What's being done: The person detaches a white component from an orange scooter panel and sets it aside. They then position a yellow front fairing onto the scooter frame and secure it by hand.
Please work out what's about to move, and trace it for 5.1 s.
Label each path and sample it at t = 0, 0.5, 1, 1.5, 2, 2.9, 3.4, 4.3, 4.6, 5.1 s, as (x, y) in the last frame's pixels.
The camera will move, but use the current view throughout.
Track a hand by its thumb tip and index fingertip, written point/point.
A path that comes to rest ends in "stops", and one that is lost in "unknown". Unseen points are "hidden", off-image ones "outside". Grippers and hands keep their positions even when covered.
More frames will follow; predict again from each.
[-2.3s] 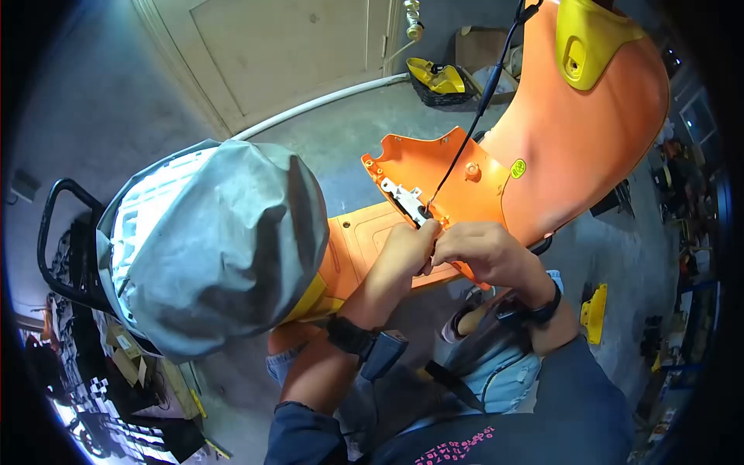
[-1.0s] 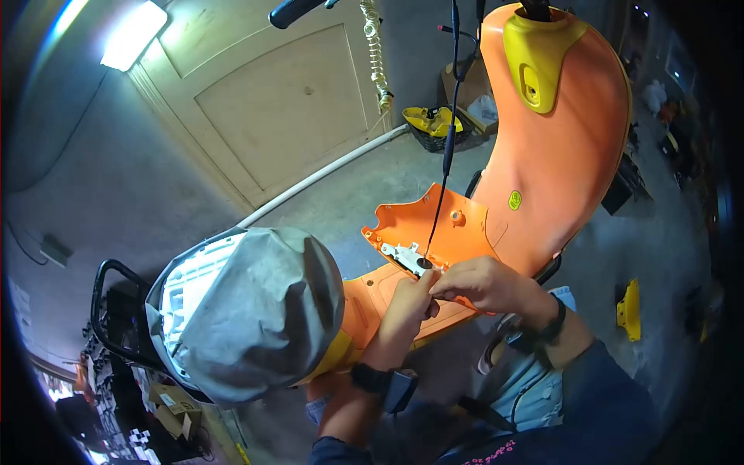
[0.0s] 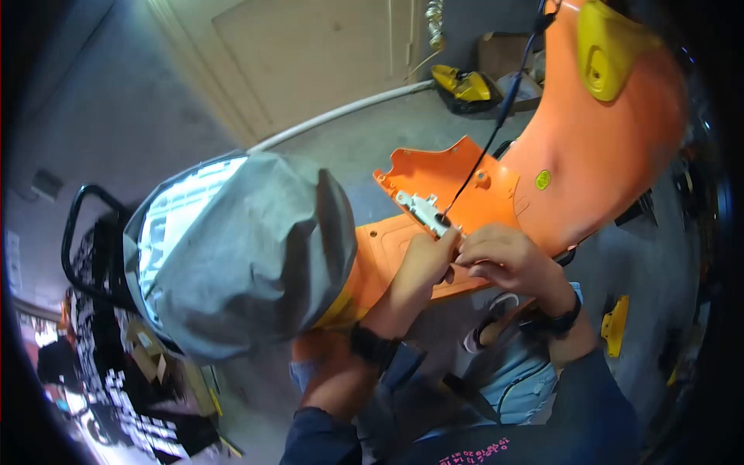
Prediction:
orange plastic cover panel: (453, 188) (444, 192) (445, 193) (452, 191) (455, 190) (460, 184) (472, 187) (461, 190) stops
white component with black cable: (427, 214) (423, 214) (424, 215) (428, 216) (433, 215) (435, 209) (447, 213) (435, 220) stops
left hand: (457, 228)/(461, 251) (453, 232)/(462, 253) (453, 229)/(461, 255) (455, 230)/(463, 252) (456, 227)/(463, 247) (449, 228)/(448, 247) (451, 230)/(453, 248) (451, 241)/(446, 264) (449, 237)/(444, 266) (451, 240)/(448, 258)
right hand: (472, 272)/(466, 258) (470, 265)/(464, 258) (472, 275)/(464, 265) (480, 267)/(462, 259) (479, 260)/(468, 249) (480, 262)/(474, 248) (479, 270)/(474, 257) (470, 280)/(471, 267) (478, 283)/(476, 273) (478, 269)/(475, 260)

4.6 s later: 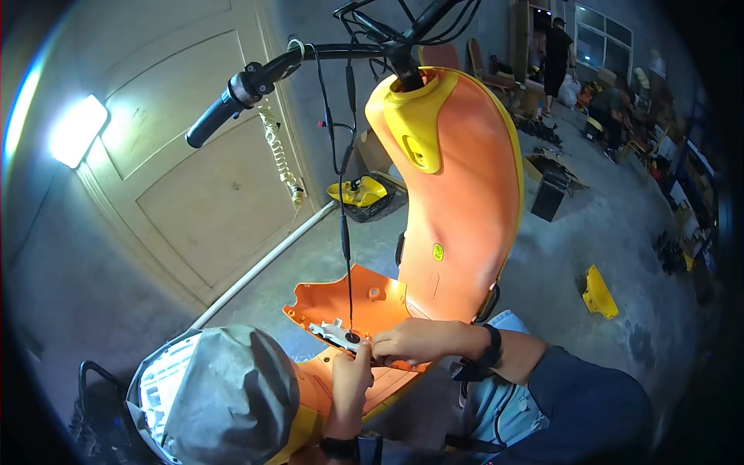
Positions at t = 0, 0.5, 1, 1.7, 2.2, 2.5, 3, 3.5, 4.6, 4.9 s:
orange plastic cover panel: (352, 306) (353, 305) (353, 306) (353, 310) (357, 313) (367, 309) (370, 318) (386, 333) (587, 322) (566, 336)
white component with black cable: (341, 337) (343, 335) (344, 334) (343, 336) (339, 336) (349, 335) (355, 341) (441, 265) stops
left hand: (364, 343)/(371, 364) (367, 344)/(373, 357) (368, 343)/(377, 359) (372, 344)/(378, 360) (366, 342)/(378, 350) (370, 338)/(385, 347) (375, 341)/(381, 352) (377, 343)/(386, 356) (372, 356)/(380, 360) (369, 360)/(376, 362)
right hand: (400, 365)/(394, 359) (392, 357)/(386, 352) (393, 366)/(388, 357) (398, 364)/(387, 359) (376, 366)/(373, 359) (377, 374)/(376, 365) (401, 296)/(416, 281) (415, 319)/(424, 317) (598, 327)/(597, 332) (574, 339)/(570, 343)

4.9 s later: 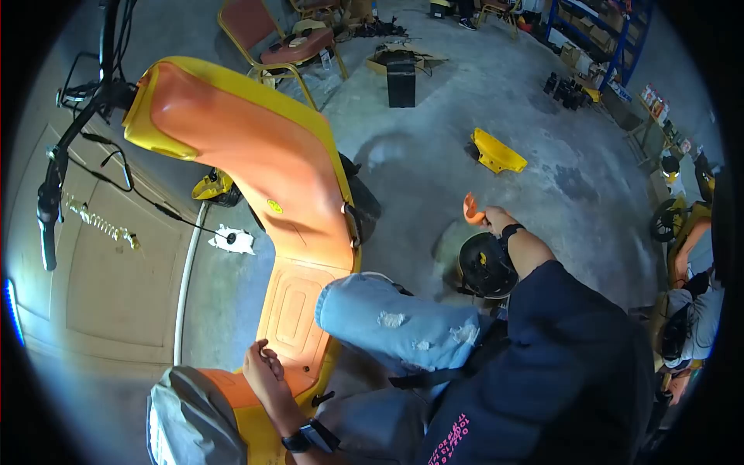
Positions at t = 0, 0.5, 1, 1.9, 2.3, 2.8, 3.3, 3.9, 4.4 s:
orange plastic cover panel: (472, 210) (451, 221) (477, 182) (474, 195) stops
white component with black cable: (232, 239) (232, 239) (232, 239) (232, 239) (208, 291) (54, 360) (93, 241) (79, 270) (97, 270)
left hand: (254, 344)/(264, 342) (272, 341)/(281, 341) (277, 341)/(286, 342) (255, 387)/(264, 381) (268, 395)/(278, 389) (250, 386)/(263, 379) (244, 381)/(256, 375) (250, 370)/(264, 366) (254, 371)/(266, 365)
right hand: (482, 210)/(479, 216) (438, 241)/(441, 245) (466, 207)/(466, 207) (159, 246)/(140, 252) (151, 259)/(143, 242) unknown

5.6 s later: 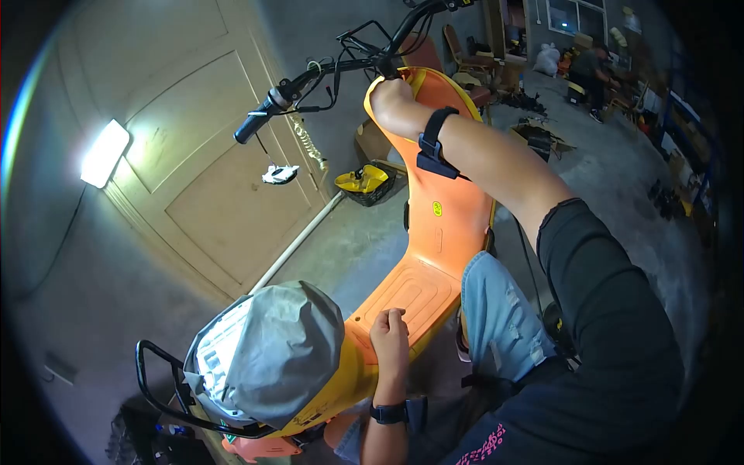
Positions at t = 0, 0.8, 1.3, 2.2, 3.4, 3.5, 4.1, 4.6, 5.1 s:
small yellow fairing piece: (381, 95) (381, 218) (546, 216) (588, 291) (581, 274) stops
left hand: (396, 312)/(406, 314) (391, 318)/(399, 320) (402, 321)/(408, 321) (415, 332)/(420, 333) (402, 333)/(399, 329) (396, 332)/(393, 328) (406, 329)/(411, 329) (395, 286)/(406, 289) outside
right hand: (398, 113)/(385, 107) (401, 235)/(394, 222) (553, 217)/(557, 205) (597, 280)/(595, 281) (495, 274)/(493, 271) (486, 292)/(484, 287) (448, 278)/(447, 278) (560, 236)/(564, 241) (639, 298)/(641, 308)

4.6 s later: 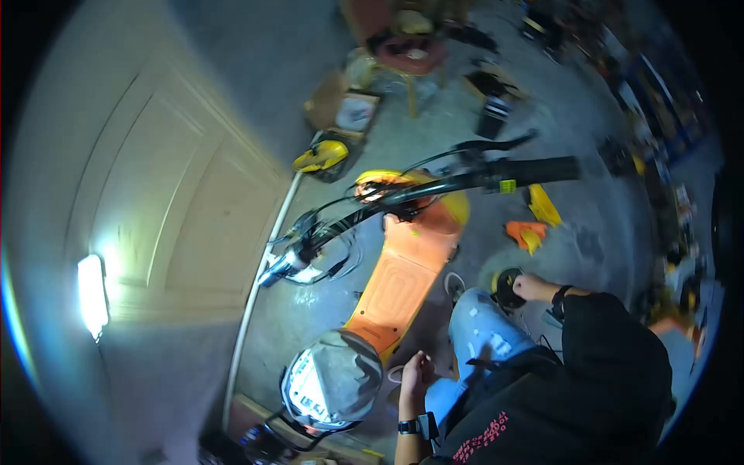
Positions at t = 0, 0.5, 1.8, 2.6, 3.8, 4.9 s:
left hand: (421, 353)/(429, 357) (482, 132)/(487, 157) (494, 200)/(507, 200) (488, 138)/(491, 139) (369, 153)/(367, 144) (320, 115)/(314, 116)
right hand: (515, 290)/(517, 290) (567, 310)/(567, 314) (484, 86)/(486, 89) (454, 51)/(457, 54) (271, 129)/(272, 132) (263, 244)/(266, 266)

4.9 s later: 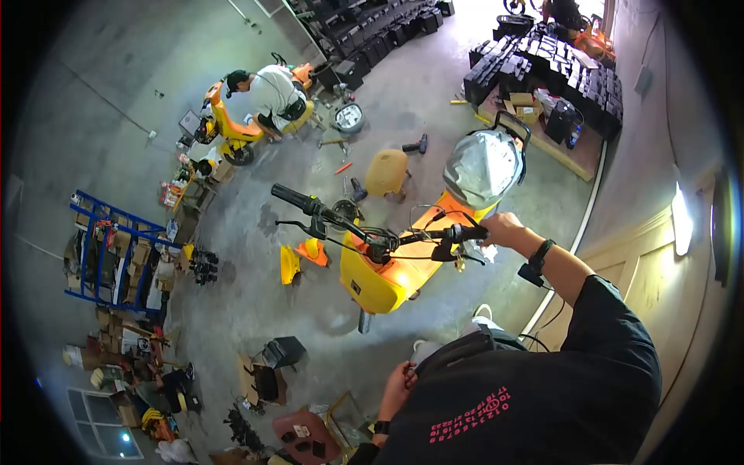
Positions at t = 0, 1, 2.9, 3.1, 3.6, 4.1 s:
white component with black cable: (488, 250) (488, 250) (463, 291) (470, 268) (438, 281) (398, 296)
black scooter handlebar: (381, 242) (374, 259) (376, 241) stops
left hand: (406, 362)/(412, 365) (366, 361)/(371, 365) (386, 360)/(390, 366) (419, 338)/(423, 348) (419, 285)/(420, 289) (385, 269)/(387, 275)
right hand: (483, 248)/(486, 233) (416, 337)/(445, 341) (459, 274)/(456, 274) (442, 257)/(439, 258) (399, 251)/(403, 256) (386, 263)/(387, 262)

